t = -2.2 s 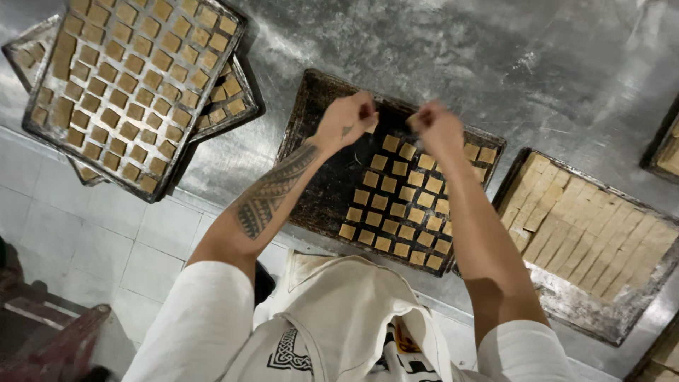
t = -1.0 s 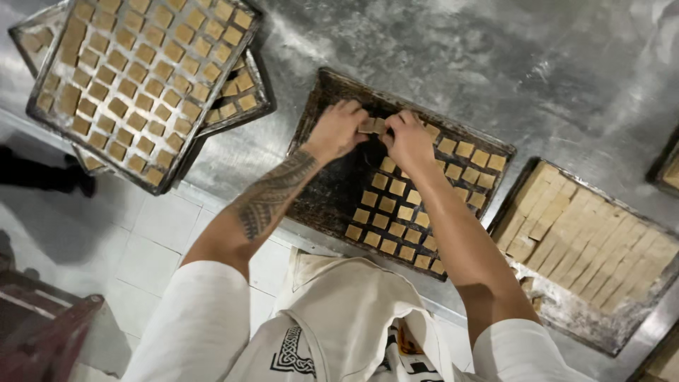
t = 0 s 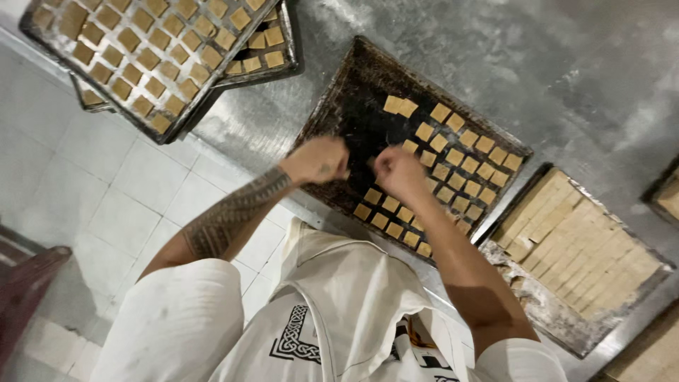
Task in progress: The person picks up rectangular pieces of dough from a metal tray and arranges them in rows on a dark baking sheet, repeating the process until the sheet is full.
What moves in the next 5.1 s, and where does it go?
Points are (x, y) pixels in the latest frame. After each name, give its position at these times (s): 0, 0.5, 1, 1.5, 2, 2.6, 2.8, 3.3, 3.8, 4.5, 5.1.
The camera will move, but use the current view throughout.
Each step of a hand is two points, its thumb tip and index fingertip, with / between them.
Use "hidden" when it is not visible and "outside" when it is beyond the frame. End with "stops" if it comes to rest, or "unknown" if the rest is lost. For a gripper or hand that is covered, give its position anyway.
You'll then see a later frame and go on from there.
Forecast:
square dough piece: (344, 173) (333, 184) (346, 167) stops
square dough piece: (375, 164) (347, 189) (360, 177) stops
square dough piece: hidden hidden hidden hidden (353, 163) (350, 149) (351, 150) (378, 147) stops
square dough piece: hidden hidden hidden hidden (363, 169) (374, 152) stops
small stack of dough squares: hidden hidden hidden hidden hidden hidden hidden hidden (595, 276) (603, 255) (605, 255)
left hand: (344, 173)/(334, 173) (325, 184)/(338, 171) (376, 124)/(375, 115) (399, 96)/(402, 85) (355, 163)/(356, 156) (348, 152)/(353, 137) (350, 147)/(353, 139) (370, 152)/(370, 137) (430, 182)/(428, 170) (434, 206)/(431, 196) (446, 204)/(443, 197)
right hand: (378, 165)/(379, 164) (357, 195)/(357, 182) (406, 115)/(416, 107) (419, 100)/(422, 94) (368, 168)/(368, 165) (374, 164)/(383, 147) (411, 177)/(420, 165) (500, 261)/(506, 260) (593, 276)/(602, 278) (610, 248)/(601, 254) (609, 249)/(606, 254)

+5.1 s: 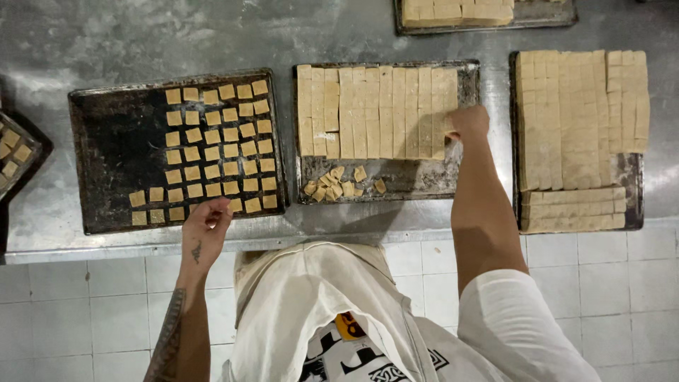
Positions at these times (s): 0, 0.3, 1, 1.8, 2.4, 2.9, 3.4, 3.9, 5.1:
small stack of dough squares: (452, 124) (454, 125) (373, 106) (201, 161) (192, 163) (189, 177) (166, 172) stops
left hand: (227, 209)/(226, 202) (226, 216)/(224, 208) (185, 209)/(182, 201) (201, 158)/(202, 138) (199, 155)/(200, 152) (200, 161)/(195, 157) (219, 192)/(219, 181) (218, 189)/(219, 172) (186, 228)/(182, 211)
right hand: (450, 117)/(454, 122) (457, 121)/(459, 119) (378, 93)/(383, 90) (226, 148)/(217, 143) (229, 147)/(226, 143) (228, 159)/(229, 154) (243, 185)/(241, 175) (246, 189)/(241, 170) (214, 217)/(207, 201)

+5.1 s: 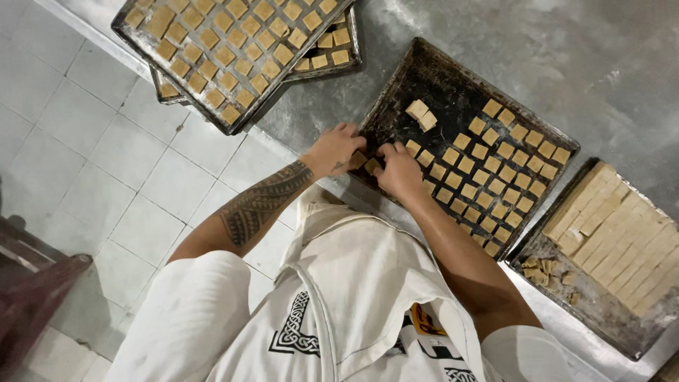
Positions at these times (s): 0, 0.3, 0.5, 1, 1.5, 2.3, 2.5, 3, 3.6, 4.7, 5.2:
small stack of dough squares: (421, 115) (421, 115) (421, 115) (425, 134) (417, 126) (417, 126) (420, 132) (418, 135) (417, 128) (430, 121) (427, 122)
left hand: (352, 165)/(360, 149) (350, 171)/(356, 152) (373, 155)/(380, 139) (406, 127)/(412, 125) (374, 155)/(364, 151) (391, 141)/(398, 125) (405, 130)/(420, 118) (417, 118)/(410, 116) (372, 148)/(377, 139) (418, 118)/(418, 114) (413, 128)/(407, 125)
right hand: (377, 173)/(381, 155) (371, 180)/(375, 162) (407, 150)/(417, 138) (431, 146)/(434, 136) (406, 155)/(408, 153) (424, 143)/(431, 135) (426, 146)/(432, 128) (434, 137)/(433, 135) (396, 155)/(400, 141) (440, 129)/(444, 122) (443, 129)/(446, 120)

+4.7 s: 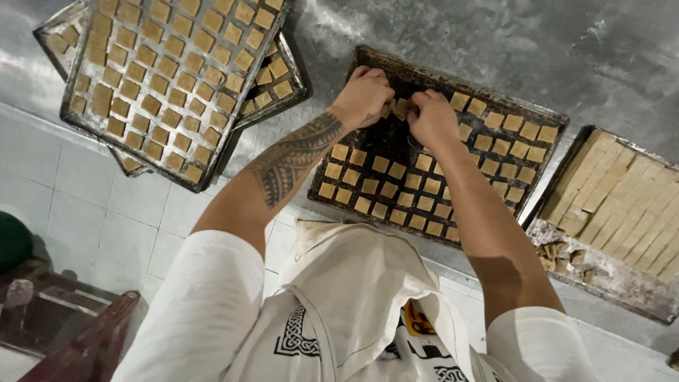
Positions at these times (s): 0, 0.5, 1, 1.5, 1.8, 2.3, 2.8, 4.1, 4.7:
left hand: (383, 107)/(383, 104) (376, 121)/(370, 119) (379, 132)/(388, 121) (378, 128)/(380, 106) (370, 95)/(378, 86) (406, 118)/(397, 107) (390, 118)/(403, 103) (395, 125)/(401, 119) (394, 143)/(400, 137)
right hand: (410, 114)/(413, 105) (412, 113)/(413, 103) (410, 155)/(415, 135) (409, 133)/(419, 119) (403, 109)/(410, 98) (428, 119)/(433, 112) (423, 134)/(426, 116) (472, 243)/(481, 241) (481, 302)/(488, 300)

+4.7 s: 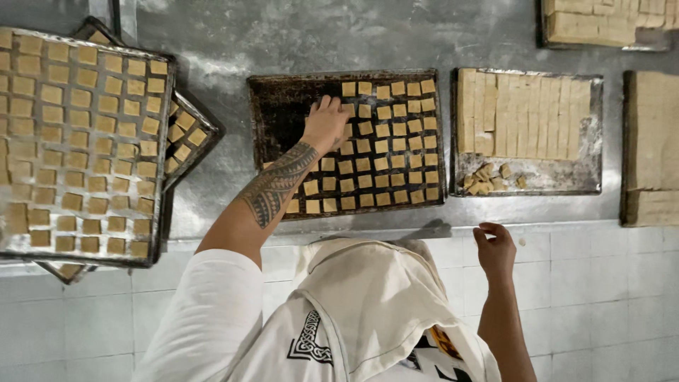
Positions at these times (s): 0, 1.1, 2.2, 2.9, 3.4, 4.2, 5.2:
small stack of dough squares: hidden hidden (593, 73) (580, 87) (614, 89) (306, 78) (294, 60)
left hand: (339, 125)/(342, 118) (312, 137)/(303, 129) (314, 160)/(309, 158) (318, 160)/(314, 158) (313, 165)/(311, 165) (274, 116)/(269, 109) (307, 74)/(300, 70)
right hand: (477, 231)/(482, 227) (560, 103)/(568, 105) (567, 81)/(569, 84) (562, 96)/(569, 97) (596, 95)/(597, 98) (314, 81)/(312, 68) (327, 69)/(329, 63)

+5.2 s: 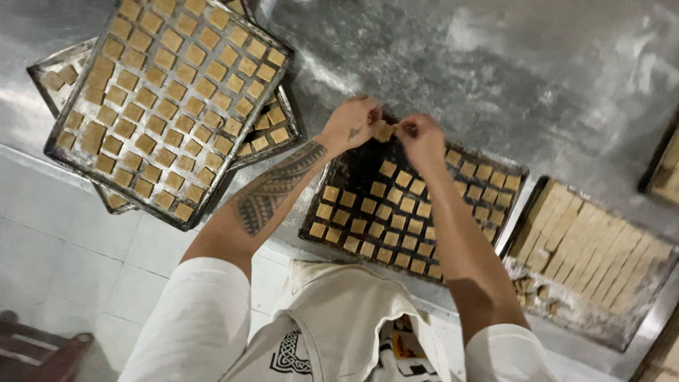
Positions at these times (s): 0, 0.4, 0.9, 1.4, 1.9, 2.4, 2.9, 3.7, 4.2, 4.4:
small stack of dough squares: (382, 131) (373, 127) (373, 127) (373, 127) (373, 127) (373, 127) (373, 127) (377, 122) (359, 127) (359, 127)
left hand: (378, 127)/(373, 120) (393, 150)/(399, 146) (378, 150)/(387, 140) (378, 172)/(382, 158) (371, 184)/(373, 174) (372, 189)/(375, 175) (372, 169)/(383, 150) (367, 118)/(370, 116) (398, 132)/(406, 122) (398, 136)/(412, 121)
right hand: (399, 131)/(404, 126) (415, 161)/(417, 155) (414, 164)/(418, 146) (405, 163)/(404, 145) (401, 181)/(409, 170) (393, 198)/(401, 182) (400, 176)/(407, 159) (405, 123)/(410, 122) (433, 143)/(438, 129) (430, 148)/(433, 131)

